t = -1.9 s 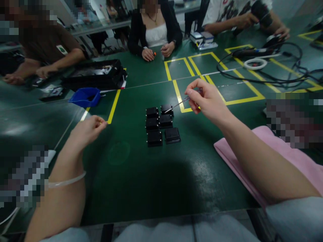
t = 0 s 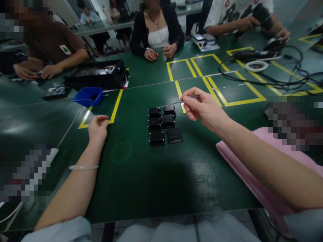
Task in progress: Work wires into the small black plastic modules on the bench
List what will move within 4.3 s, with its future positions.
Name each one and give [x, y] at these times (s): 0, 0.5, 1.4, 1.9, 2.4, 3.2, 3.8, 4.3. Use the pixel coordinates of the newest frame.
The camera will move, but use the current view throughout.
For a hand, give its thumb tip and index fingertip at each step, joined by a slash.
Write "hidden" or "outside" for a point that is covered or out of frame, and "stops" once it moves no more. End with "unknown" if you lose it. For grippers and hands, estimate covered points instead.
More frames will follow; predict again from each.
small screwdriver with purple handle: [182, 101] [194, 106] [188, 114] [187, 114] [188, 113] [194, 110] [205, 104] [206, 106]
black plastic module cover: [174, 134] [174, 134] [175, 132] [171, 118] [169, 119] [180, 130] [190, 114] [192, 109]
black plastic module base: [175, 138] [175, 138] [175, 137] [175, 136] [175, 136] [177, 136] [175, 135] [182, 135]
left hand: [109, 120]/[106, 117] [169, 137]/[171, 126] [175, 140]/[173, 130] [167, 121]/[172, 122] [163, 114]/[176, 122] [178, 137]/[182, 117] [176, 140]/[173, 130] [178, 140]/[179, 130]
right hand: [182, 98]/[185, 99] [188, 110]/[185, 112] [182, 139]/[179, 127] [182, 140]/[178, 126] [183, 140]/[179, 127] [183, 139]/[180, 125] [188, 122]/[191, 111] [190, 118]/[194, 108]

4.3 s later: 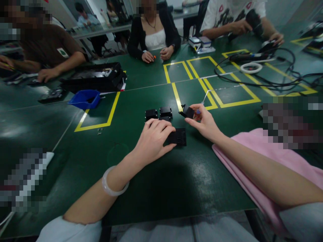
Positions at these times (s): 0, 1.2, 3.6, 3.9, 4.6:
small screwdriver with purple handle: [201, 108] [195, 107] [188, 114] stops
black plastic module cover: [188, 112] [180, 124] [77, 160] stops
black plastic module base: [177, 137] [64, 162] [61, 163] stops
left hand: [174, 142]/[175, 133] [71, 158]/[75, 146] [72, 160]/[79, 154] [75, 158]/[82, 147] [153, 144]/[155, 132]
right hand: [186, 120]/[189, 110] [181, 133]/[181, 119] [181, 134]/[176, 129] [181, 133]/[176, 129] [183, 131]/[177, 127]

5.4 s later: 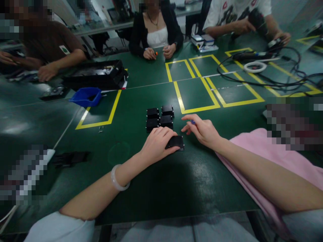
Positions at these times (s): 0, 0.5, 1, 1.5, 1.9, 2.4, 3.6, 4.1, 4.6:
small screwdriver with purple handle: [193, 121] [200, 108] [191, 102] [192, 119] [189, 121] [189, 120] [186, 131] stops
right hand: [187, 125]/[182, 120] [193, 116]/[191, 112] [195, 92]/[186, 97] [183, 120]/[187, 125] [179, 123]/[184, 127] [183, 119]/[183, 122] [178, 129]/[182, 131] [184, 124]/[181, 123] [186, 122]/[181, 120]

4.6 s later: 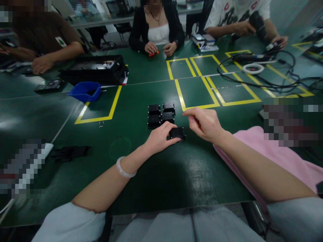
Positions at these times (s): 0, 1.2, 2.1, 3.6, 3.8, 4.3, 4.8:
right hand: [189, 117]/[184, 115] [187, 121]/[182, 120] [182, 126]/[180, 125] [183, 124]/[179, 121] stops

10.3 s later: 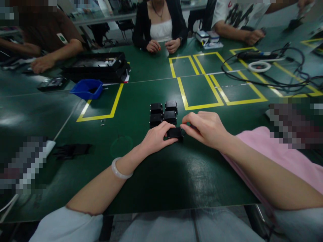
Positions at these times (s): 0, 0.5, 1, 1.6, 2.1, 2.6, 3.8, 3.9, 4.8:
right hand: [182, 126]/[184, 125] [184, 124]/[183, 124] [187, 123]/[183, 122] [182, 126]/[184, 124] [184, 124]/[184, 122] [188, 121]/[182, 119] [187, 123]/[180, 118] [187, 123]/[180, 119] [185, 124]/[183, 121]

